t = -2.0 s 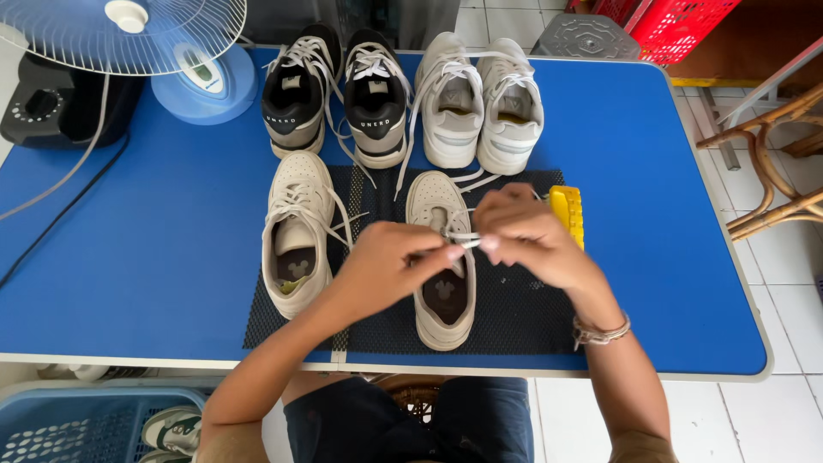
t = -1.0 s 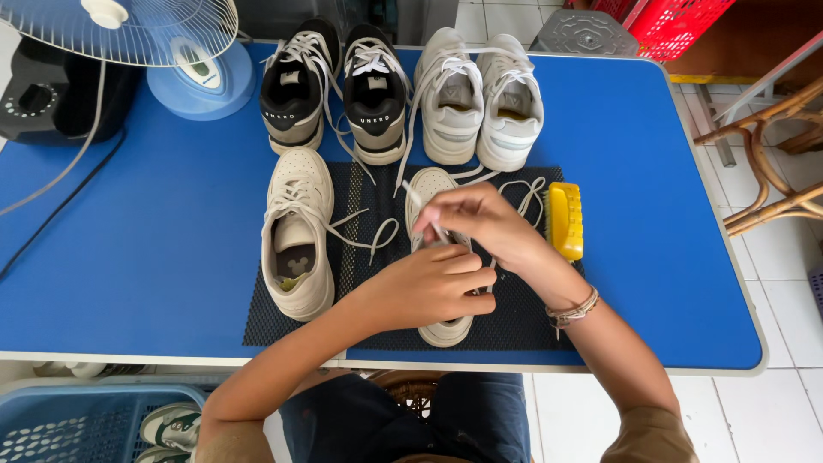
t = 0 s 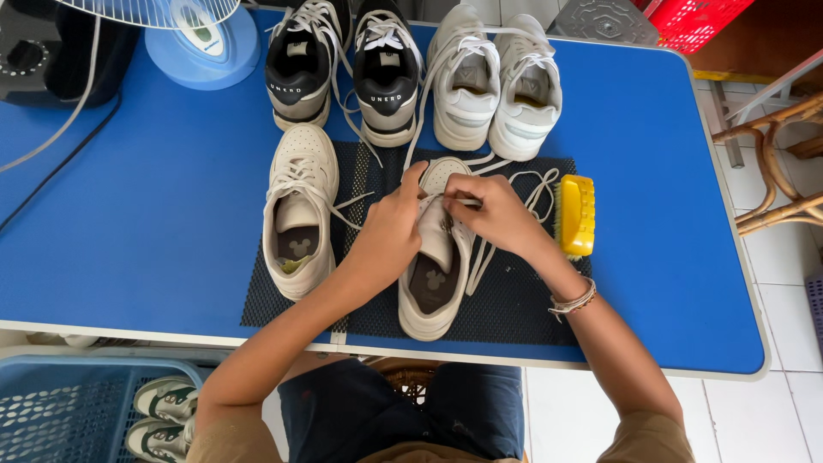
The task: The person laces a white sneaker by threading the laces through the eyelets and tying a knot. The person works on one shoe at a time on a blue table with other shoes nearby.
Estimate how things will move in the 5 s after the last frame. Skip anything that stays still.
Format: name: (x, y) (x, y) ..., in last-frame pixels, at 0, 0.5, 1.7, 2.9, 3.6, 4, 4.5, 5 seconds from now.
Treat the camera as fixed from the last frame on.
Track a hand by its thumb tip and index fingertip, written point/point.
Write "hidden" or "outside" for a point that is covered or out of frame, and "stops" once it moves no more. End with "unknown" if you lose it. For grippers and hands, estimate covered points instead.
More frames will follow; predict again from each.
white shoelace: (486, 251) (484, 252) (438, 210) (438, 196) stops
left hand: (405, 215)/(424, 167) (429, 193)/(424, 207) (418, 192)/(422, 205) (422, 193)/(424, 203) (428, 199)/(431, 202) (428, 216)/(432, 204) (432, 217)/(435, 210) (432, 192)/(436, 188)

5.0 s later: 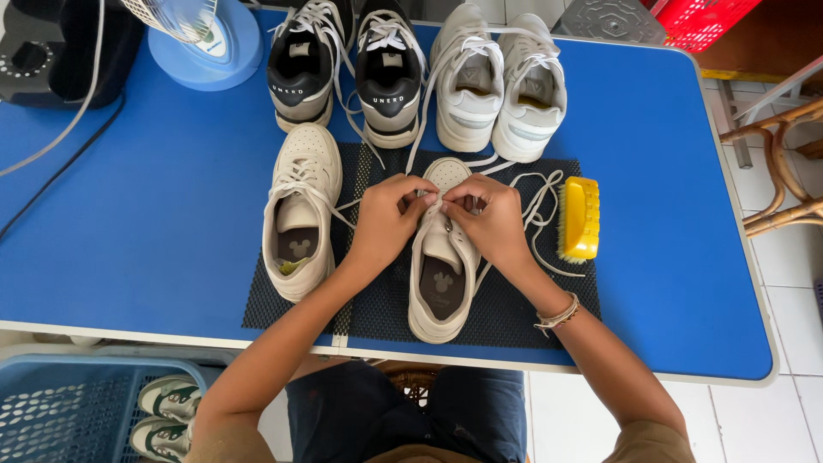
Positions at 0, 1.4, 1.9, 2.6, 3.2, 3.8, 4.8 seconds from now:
white shoelace: (437, 203) (436, 201) (437, 199) (438, 200) (428, 196) (452, 205) (413, 204)
left hand: (434, 196)/(438, 192) (397, 166)/(406, 166) (406, 181)/(410, 191) (411, 190)/(394, 201) (326, 148)/(344, 178) (420, 194)/(407, 203) (368, 151)/(390, 160)
right hand: (442, 206)/(443, 202) (459, 190)/(449, 192) (457, 191)/(447, 193) (457, 192)/(447, 194) (460, 197)/(450, 193) (477, 219)/(477, 219) (461, 233)/(440, 188)

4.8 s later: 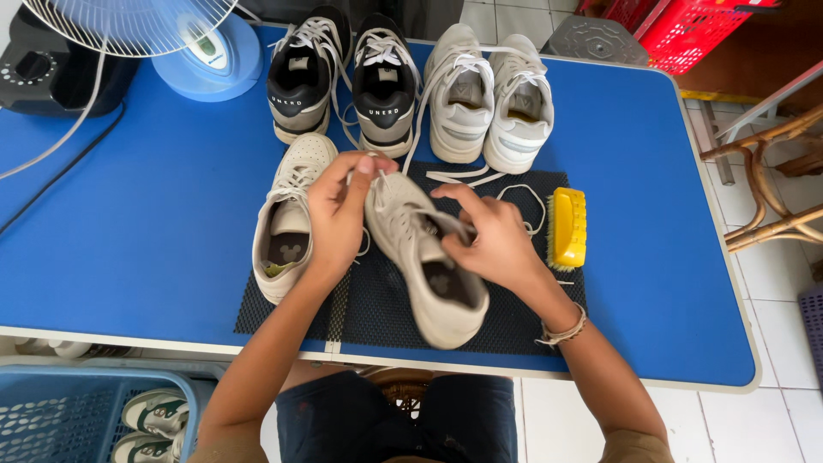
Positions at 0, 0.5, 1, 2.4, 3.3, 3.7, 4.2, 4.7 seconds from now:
cream sneaker with metal charm: (424, 253) (455, 229) (457, 229) (457, 229) (458, 230) (455, 232) (447, 239) (447, 239)
white shoelace: (409, 210) (430, 180) (444, 184) (441, 186) (441, 187) (443, 183) (441, 189) (442, 189)
left hand: (367, 158)/(387, 167) (336, 141)/(357, 148) (392, 179)/(408, 169) (400, 179)/(382, 189) (424, 184)/(421, 187) (395, 163)/(401, 166) (413, 170)/(419, 180) (400, 168)/(404, 184)
right hand: (455, 239)/(435, 195) (487, 208)/(476, 174) (507, 186)/(496, 155) (544, 158)/(518, 150) (466, 194)/(453, 179) (482, 191)/(471, 184) (479, 196)/(468, 192) (492, 213)/(487, 178)

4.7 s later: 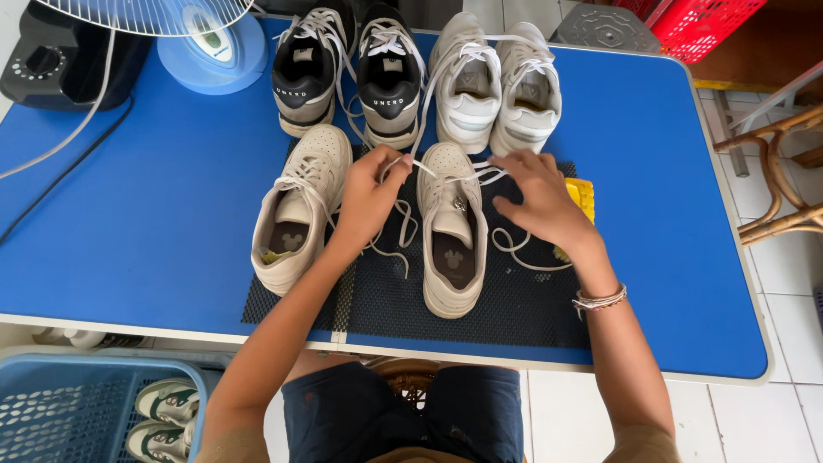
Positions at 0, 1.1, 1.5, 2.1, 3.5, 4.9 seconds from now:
white shoelace: (446, 179) (451, 174) (447, 181) (469, 190) (479, 190) (443, 186)
left hand: (404, 158)/(408, 174) (372, 144)/(395, 97) (397, 165)/(401, 164) (465, 237)/(455, 192) (462, 236)/(461, 187) (394, 163)/(381, 130)
right hand: (497, 202)/(492, 167) (550, 170)/(568, 126) (528, 150)/(527, 137) (482, 198)/(485, 195) (503, 215)/(490, 208) (489, 168)/(473, 179)

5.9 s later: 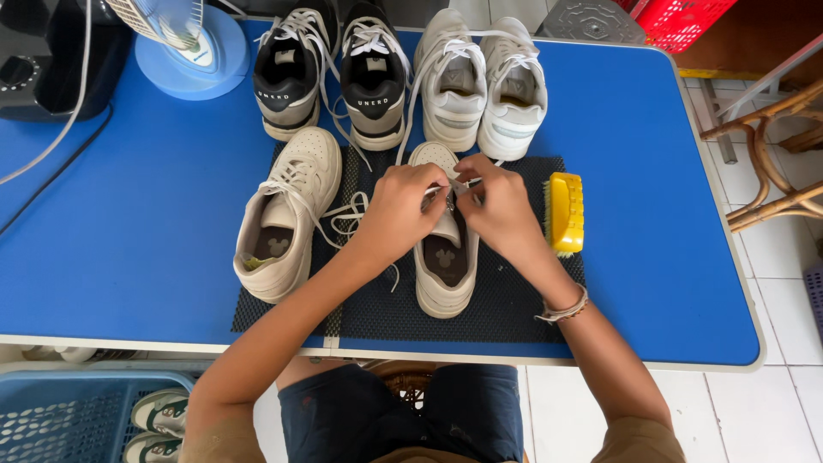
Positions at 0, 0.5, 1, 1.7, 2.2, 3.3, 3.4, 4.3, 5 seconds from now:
left hand: (444, 190)/(444, 189) (442, 186)/(438, 190) (456, 172)/(459, 175) (451, 182)/(454, 183) (447, 187)/(447, 176) (446, 192)/(448, 190) (445, 192)/(450, 191) (445, 198)/(438, 183) (452, 188)/(433, 181)
right hand: (469, 189)/(457, 164) (468, 188)/(463, 187) (471, 189)/(470, 183) (468, 190)/(462, 188) (464, 192)/(461, 188) (466, 191)/(463, 189) (464, 191)/(461, 190) (468, 190)/(460, 185) (460, 186)/(454, 170)

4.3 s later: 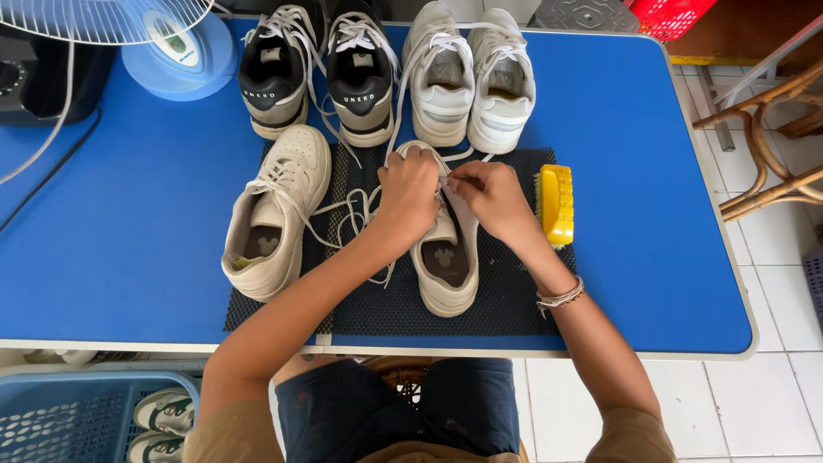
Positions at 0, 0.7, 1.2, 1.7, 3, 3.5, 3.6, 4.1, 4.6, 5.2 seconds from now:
white shoelace: (440, 186) (436, 187) (441, 181) (453, 172) (438, 182) (450, 170) (446, 177) (467, 167) (457, 171) (446, 168)
left hand: (433, 193)/(425, 178) (439, 183)/(419, 176) (428, 167)/(424, 171) (435, 204)/(422, 171) (444, 208)/(421, 173) stops
right hand: (455, 184)/(447, 179) (446, 181)/(440, 165) (492, 148)/(486, 148) (537, 115)/(534, 120) (440, 175)/(443, 173) (454, 164)/(461, 129) (437, 175)/(437, 151) (499, 145)/(490, 147) (483, 157)/(473, 157) (450, 167)/(446, 167)

